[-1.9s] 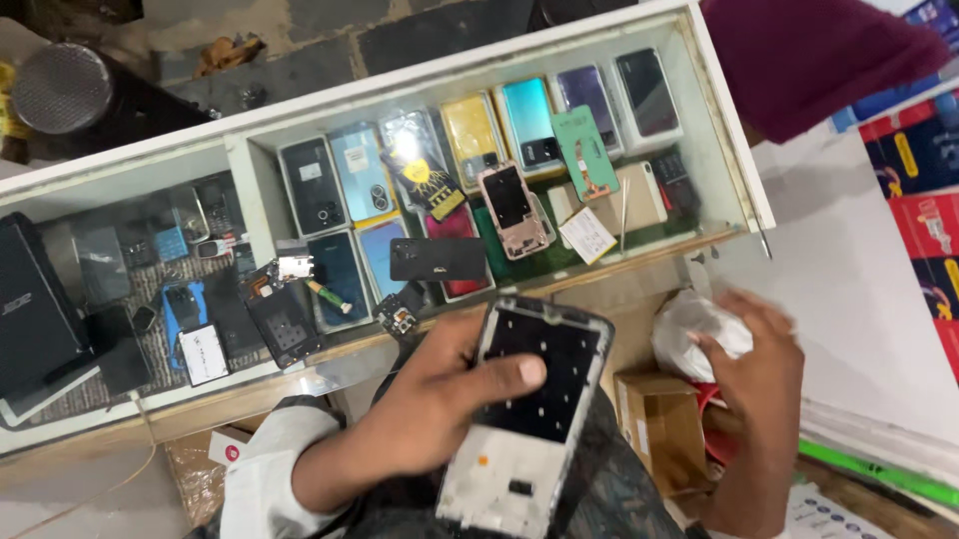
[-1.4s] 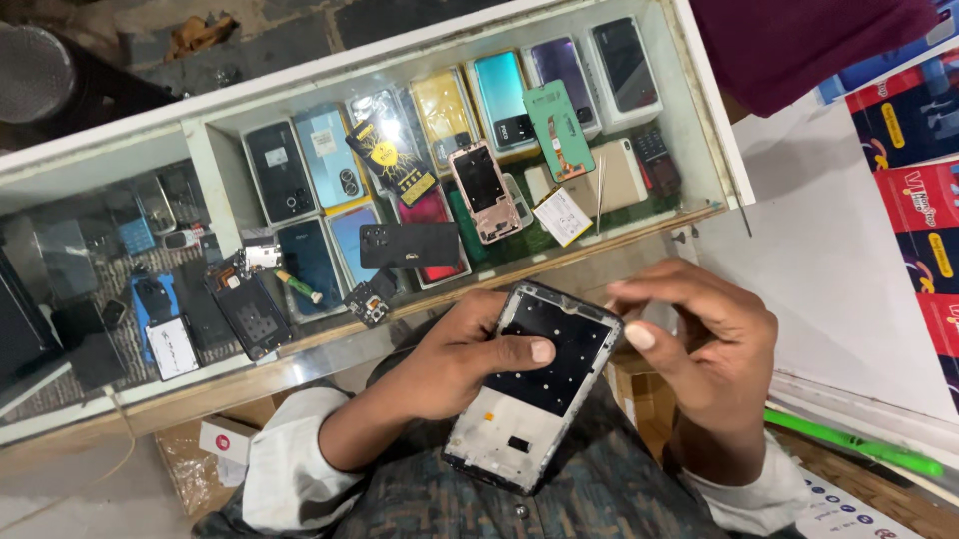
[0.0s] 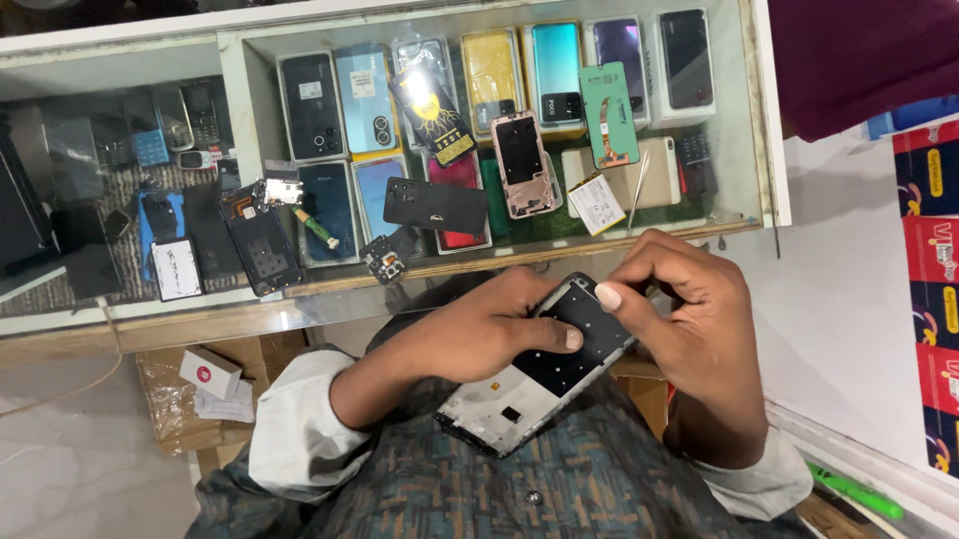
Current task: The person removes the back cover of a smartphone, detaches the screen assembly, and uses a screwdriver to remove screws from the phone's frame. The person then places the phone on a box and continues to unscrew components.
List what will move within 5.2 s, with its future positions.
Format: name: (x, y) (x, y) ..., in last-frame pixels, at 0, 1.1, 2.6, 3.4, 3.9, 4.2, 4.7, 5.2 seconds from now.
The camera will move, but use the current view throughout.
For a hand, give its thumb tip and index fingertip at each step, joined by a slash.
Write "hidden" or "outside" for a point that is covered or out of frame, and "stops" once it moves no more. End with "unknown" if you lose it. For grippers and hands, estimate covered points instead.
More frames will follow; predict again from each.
black and silver phone frame: (538, 367) (525, 364) (451, 357) (400, 354) (408, 360) (406, 370) (412, 367) (414, 368)
left hand: (578, 344)/(569, 345) (555, 325)/(555, 324) (483, 317)/(490, 309) (428, 316)/(454, 303) (439, 334)/(447, 337) (452, 344)/(455, 347) (454, 338)/(454, 339) (459, 333)/(457, 333)
right hand: (598, 292)/(614, 295) (571, 268)/(589, 270) (499, 280)/(505, 262) (467, 414)/(493, 416) (577, 308)/(582, 279) (460, 290)/(456, 257) (466, 272)/(471, 259) (475, 287)/(476, 273)

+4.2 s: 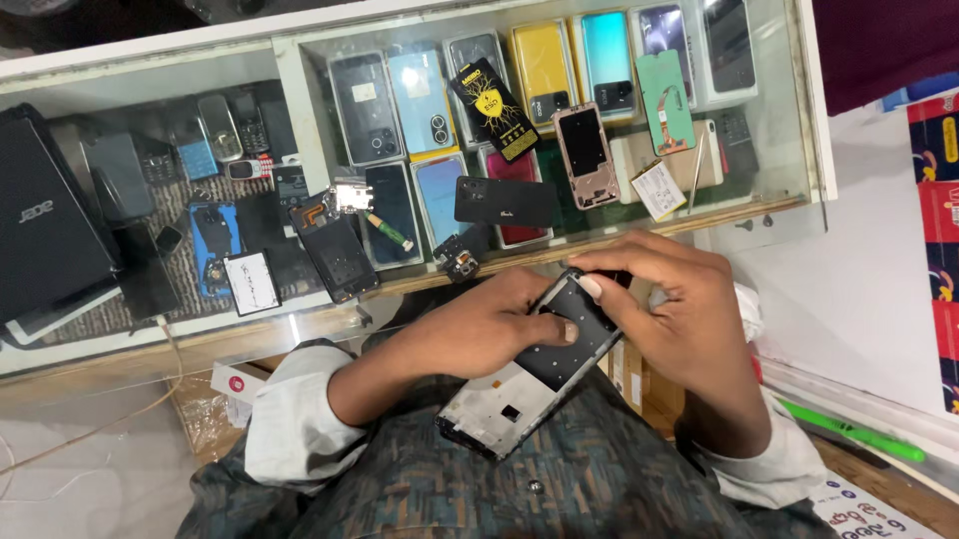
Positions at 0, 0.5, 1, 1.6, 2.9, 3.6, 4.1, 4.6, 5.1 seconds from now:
black and silver phone frame: (533, 365) (534, 363) (535, 363) (539, 366) (543, 361) (541, 362) (570, 365) stops
left hand: (570, 338)/(566, 340) (572, 332)/(564, 332) (571, 326)/(560, 326) (578, 330)/(572, 327) (574, 320)/(566, 315) (576, 334)/(574, 332) (612, 344)/(600, 343) (612, 335)/(602, 335) (615, 332)/(594, 335)
right hand: (589, 286)/(584, 255) (585, 268)/(588, 255) (598, 282)/(604, 268) (598, 295)/(607, 284) (598, 296)/(600, 278) (683, 371)/(692, 369) (670, 313)/(680, 274) (653, 300)/(660, 275) (648, 289)/(663, 279)

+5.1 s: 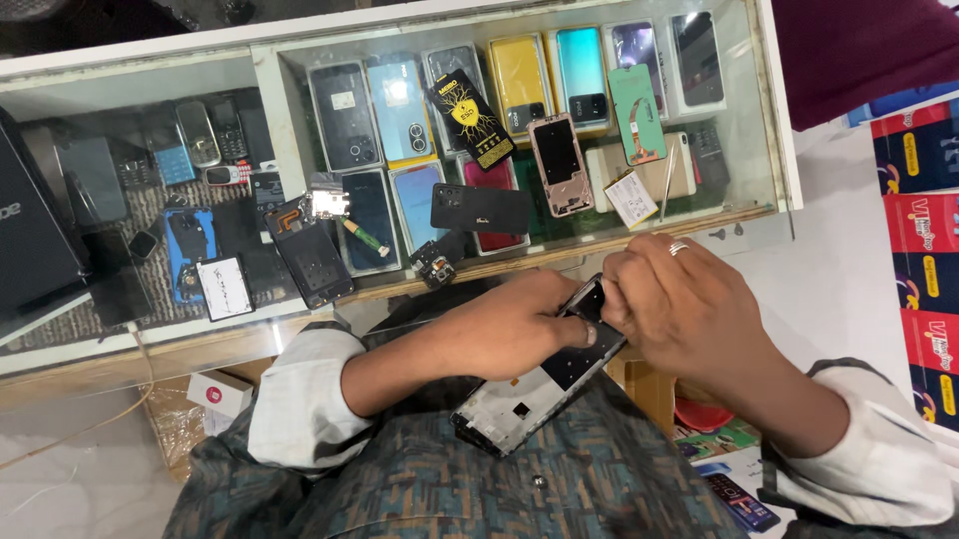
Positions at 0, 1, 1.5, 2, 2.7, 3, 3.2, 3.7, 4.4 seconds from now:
left hand: (583, 334)/(563, 338) (570, 339)/(557, 344) (571, 341)/(563, 345) (581, 345)/(575, 346) (572, 344)/(563, 342) (570, 339)/(563, 336) (571, 339)/(569, 334) (569, 334)/(574, 337) (593, 354)/(581, 361)
right hand: (614, 291)/(627, 281) (601, 287)/(603, 277) (596, 280)/(597, 270) (611, 304)/(602, 280) (598, 284)/(594, 268) (590, 319)/(600, 308) (589, 361)/(599, 346) (660, 387)/(685, 378) (602, 306)/(592, 289)

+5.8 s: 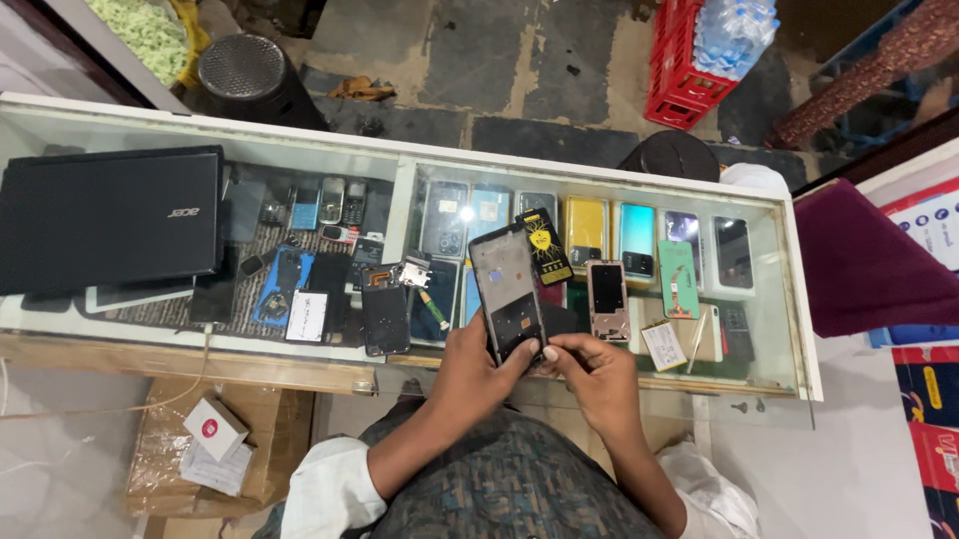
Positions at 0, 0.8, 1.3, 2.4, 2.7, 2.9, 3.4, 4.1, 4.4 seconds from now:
black and silver phone frame: (509, 295) (477, 303) (436, 290) (547, 303) (544, 294) (546, 288) (521, 295) (505, 315) (514, 317)
left hand: (533, 341)/(516, 314) (483, 347)/(464, 313) (471, 332)/(456, 317) (586, 350)/(571, 336) (581, 339)/(564, 323) (574, 336)/(559, 313) (538, 349)/(518, 322) (514, 368)/(495, 332) (516, 372)/(488, 326)
right hand: (551, 349)/(546, 342) (493, 345)/(503, 346) (521, 385)/(541, 404) (613, 350)/(605, 342) (603, 334)/(609, 338) (594, 336)/(604, 335) (555, 338)/(573, 345) (532, 344)/(542, 355) (527, 359)/(537, 356)

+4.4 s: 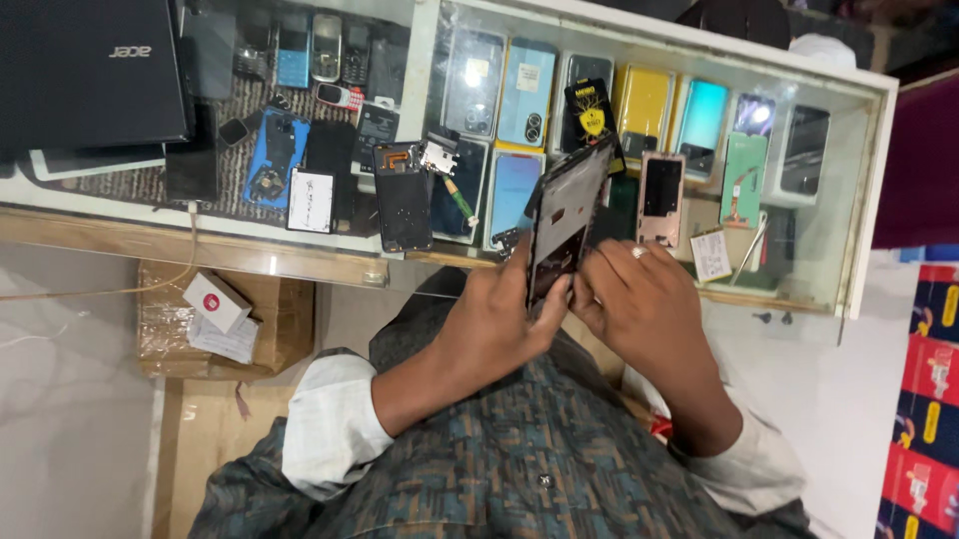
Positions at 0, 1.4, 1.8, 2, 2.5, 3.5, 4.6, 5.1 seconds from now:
black and silver phone frame: (568, 225) (559, 222) (546, 220) (546, 222) (559, 227) (564, 245) (545, 248) (552, 257)
left hand: (565, 287)/(534, 233) (588, 282)/(578, 253) (575, 281)/(564, 254) (578, 279)/(567, 257) (588, 284)/(574, 257) (586, 301)/(569, 275) (568, 306)/(560, 270) (574, 312)/(562, 282)
right hand: (579, 274)/(593, 273) (618, 298)/(616, 284) (610, 274)/(607, 267) (608, 282)/(607, 268) (615, 290)/(614, 278) (610, 286)/(613, 288) (626, 390)/(622, 378) (592, 308)/(587, 294)

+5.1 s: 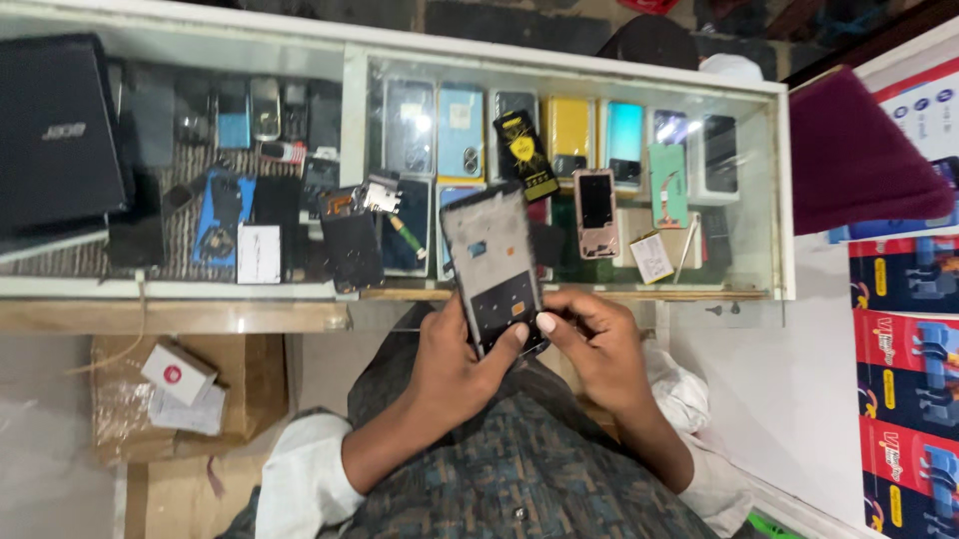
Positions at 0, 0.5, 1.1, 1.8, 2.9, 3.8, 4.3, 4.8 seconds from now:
black and silver phone frame: (496, 275) (484, 279) (485, 283) (491, 287) (355, 289) (319, 295) (450, 270) (585, 292)
left hand: (521, 324)/(507, 298) (508, 332)/(493, 309) (511, 337)/(497, 314) (503, 339)/(489, 307) (397, 326)/(380, 312) (361, 333)/(342, 317) (471, 321)/(457, 298) (591, 347)/(580, 296)
right hand: (542, 319)/(537, 307) (528, 307)/(533, 317) (534, 307)/(542, 327) (519, 324)/(536, 314) (497, 374)/(510, 365) (379, 301)/(397, 309) (500, 316)/(497, 310) (607, 317)/(608, 336)

